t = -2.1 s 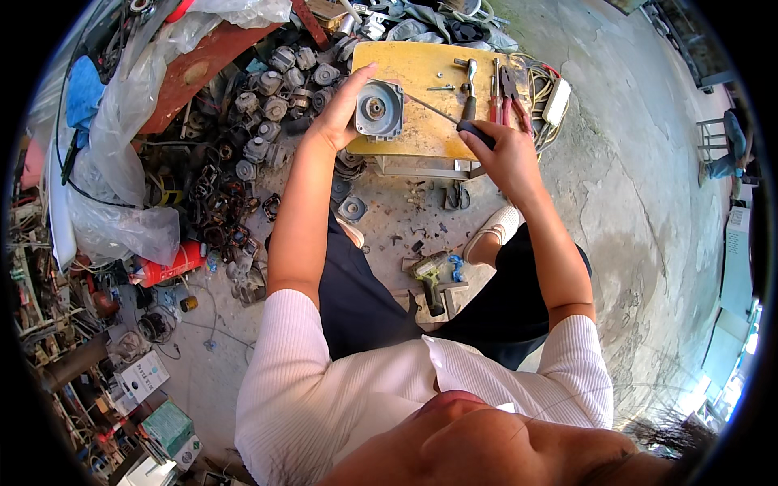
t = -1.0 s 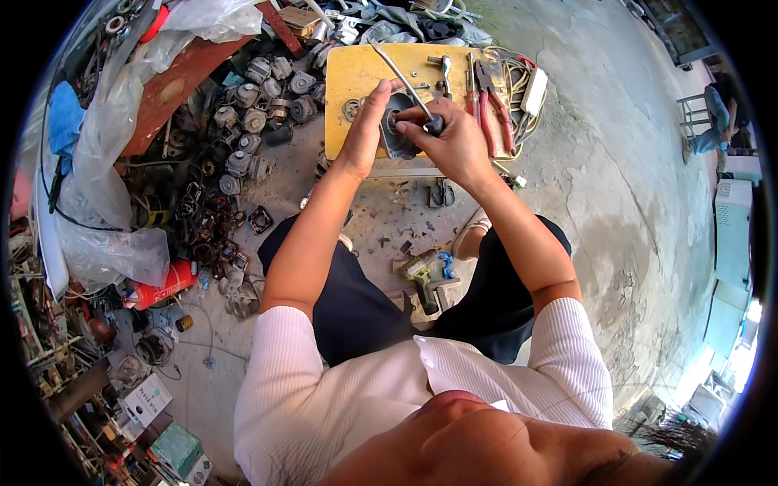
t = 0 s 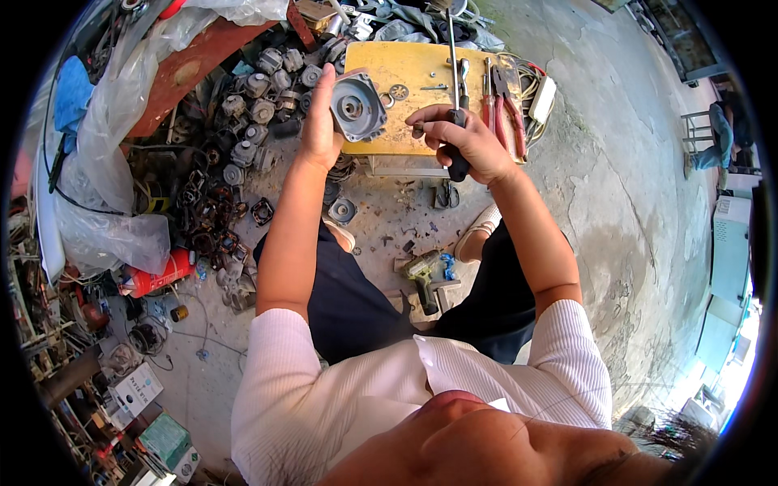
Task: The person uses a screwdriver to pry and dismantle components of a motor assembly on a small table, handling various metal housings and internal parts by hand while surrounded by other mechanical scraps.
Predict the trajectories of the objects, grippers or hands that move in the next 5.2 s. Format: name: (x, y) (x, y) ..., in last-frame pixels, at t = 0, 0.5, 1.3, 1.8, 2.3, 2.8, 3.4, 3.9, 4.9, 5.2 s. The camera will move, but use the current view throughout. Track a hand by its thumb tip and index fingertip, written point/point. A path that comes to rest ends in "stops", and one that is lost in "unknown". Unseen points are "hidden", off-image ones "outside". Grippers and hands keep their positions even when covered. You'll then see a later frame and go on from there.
black-handled screwdriver: (456, 97) (426, 122) (439, 102) (428, 79) (454, 66) (415, 131) (415, 126) (413, 135) (501, 103) (510, 80)
gray square motor end cover: (356, 107) (327, 97) (351, 116) (357, 116) (348, 116) (317, 103) (346, 111) (346, 116) (420, 172) (441, 213)
small dark bushing: (417, 130) (414, 130) (411, 131) (426, 113) (439, 98) stops
left hand: (323, 68)/(365, 73) (285, 63)/(336, 62) (324, 67)/(371, 83) (332, 64)/(377, 83) (320, 67)/(367, 83) (268, 64)/(331, 70) (326, 70)/(360, 75) (326, 81)/(363, 73) (433, 202)/(432, 154) (449, 239)/(444, 198)
right hand: (425, 127)/(413, 125) (401, 154)/(390, 148) (413, 137)/(410, 130) (440, 104)/(446, 102) (443, 92)/(450, 93) (435, 150)/(421, 127) (445, 142)/(420, 124) (443, 152)/(418, 132) (522, 122)/(504, 103) (525, 98)/(511, 77)

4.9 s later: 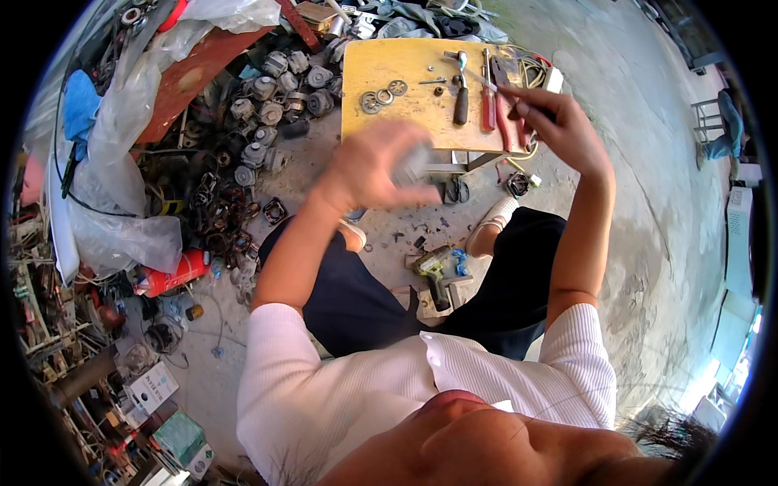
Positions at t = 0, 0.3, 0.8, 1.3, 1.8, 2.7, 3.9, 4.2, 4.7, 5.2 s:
black-handled screwdriver: (496, 91) (504, 67) (511, 64) (511, 74) (527, 62) (486, 61) (512, 54) (515, 53) (503, 59) (443, 63)
gray square motor end cover: (411, 164) (446, 207) (334, 191) stops
bunch of metal rings and washers: (383, 96) (383, 96) (383, 96) (383, 96) (383, 96) (383, 96) (383, 91) (389, 84) (390, 86) (397, 73)
left hand: (432, 194)/(429, 147) (452, 233)/(448, 192) (357, 200)/(355, 202) (324, 201)/(328, 206) (365, 198)/(360, 200) (364, 107)/(347, 96) (385, 105)/(371, 89) (399, 94)/(387, 79) (399, 101)/(384, 86) (386, 54)/(402, 63)
right hand: (519, 109)/(499, 91) (520, 84)/(505, 64) (517, 69)/(504, 52) (517, 73)/(504, 57) (532, 60)/(518, 43) (472, 79)/(477, 80) (497, 68)/(498, 71) (500, 68)/(501, 71) (493, 74)/(494, 74) (456, 81)/(457, 72)

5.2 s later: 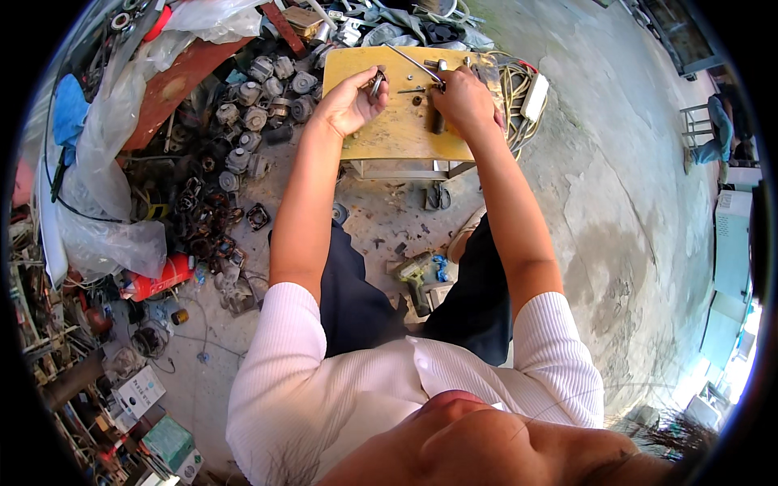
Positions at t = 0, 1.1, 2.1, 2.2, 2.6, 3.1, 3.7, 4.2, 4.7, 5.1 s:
black-handled screwdriver: (425, 72) (440, 58) (411, 53) (412, 58) (390, 60) (476, 36) (529, 39) (550, 73) (414, 230) (496, 227)
bunch of metal rings and washers: (377, 84) (391, 92) (366, 100) (364, 101) (370, 101) (244, 48) (129, 29) hidden hidden hidden
long thin screw: (411, 91) (415, 88) (367, 90) (366, 92) hidden hidden hidden hidden hidden hidden
left hand: (368, 63)/(384, 72) (391, 71)/(404, 79) (356, 83)/(374, 76) (356, 83)/(372, 77) (360, 80)/(375, 75) (164, 35)/(183, 49) (139, 5)/(128, 7) (166, 165)/(157, 155) (302, 309)/(298, 309) (314, 294)/(317, 302)
right hand: (438, 90)/(439, 81) (423, 77)/(429, 72) (409, 78)/(421, 75) (416, 78)/(423, 76) (371, 87)/(386, 75) (449, 49)/(451, 45) (501, 54)/(498, 48) (516, 66)/(514, 58) (429, 240)/(418, 221) (504, 248)/(495, 229)

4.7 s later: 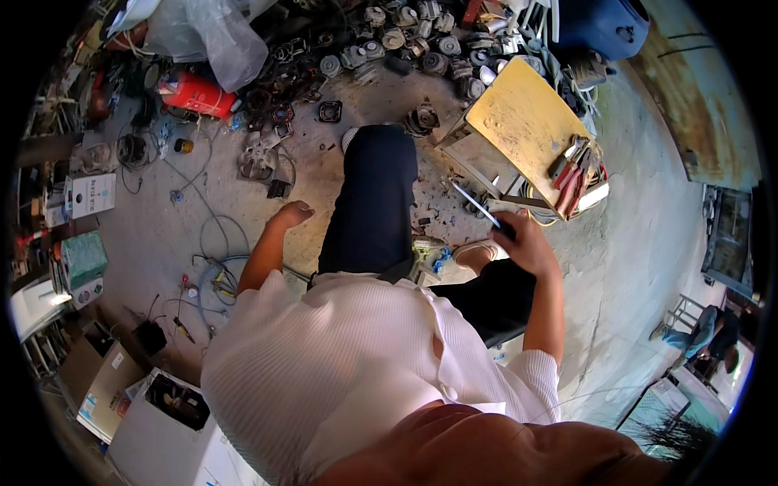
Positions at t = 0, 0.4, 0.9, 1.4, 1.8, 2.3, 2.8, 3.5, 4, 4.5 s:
black-handled screwdriver: (489, 216) (534, 256) (599, 279) (599, 279) (594, 280) (591, 270) (589, 274) (593, 258) (588, 252) (583, 198)
gray motor with metal bracket: (329, 66) (329, 66) (329, 66) (329, 66) (329, 66) (333, 62) (336, 66) (323, 70) (325, 125) (262, 227)
left hand: (311, 212)/(306, 210) (330, 207)/(325, 215) (340, 194)/(336, 200) (339, 111)/(327, 102) (337, 82)/(321, 70) (338, 81)/(320, 67) (340, 90)/(321, 72) (299, 85)/(327, 89) (292, 130)/(324, 137) (239, 214)/(252, 225)
right hand: (495, 231)/(495, 213) (531, 273)/(529, 258) (585, 278)/(602, 278) (584, 280)/(601, 280) (581, 279)/(597, 275) (578, 267)/(592, 262) (580, 264)/(594, 260) (581, 259)/(595, 256) (576, 255)/(592, 257) (571, 208)/(589, 202)

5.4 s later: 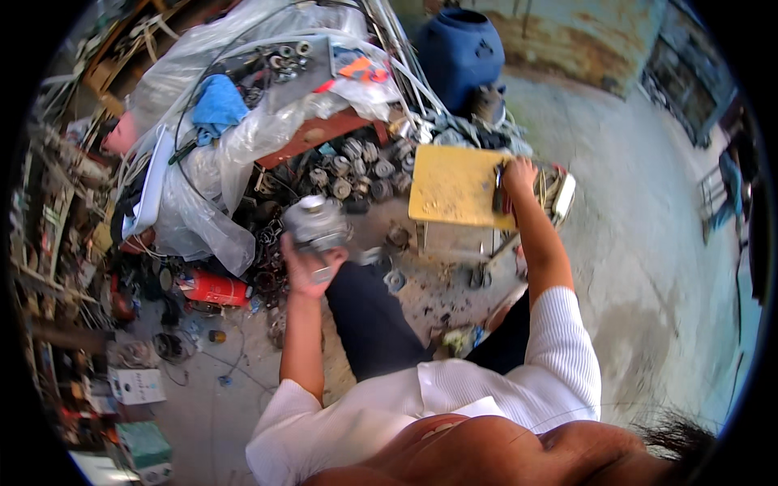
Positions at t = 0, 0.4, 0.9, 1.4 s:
black-handled screwdriver: (507, 194) (520, 205) (520, 205) hidden
gray motor with metal bracket: (316, 226) (435, 159) (411, 144) (419, 154)
left hand: (280, 233)/(316, 219) (418, 156)/(439, 172) (396, 146)/(419, 159) (401, 150)/(434, 168)
right hand: (507, 170)/(509, 168) (509, 127)/(511, 127) (355, 40)/(353, 41) (492, 146)/(482, 152)

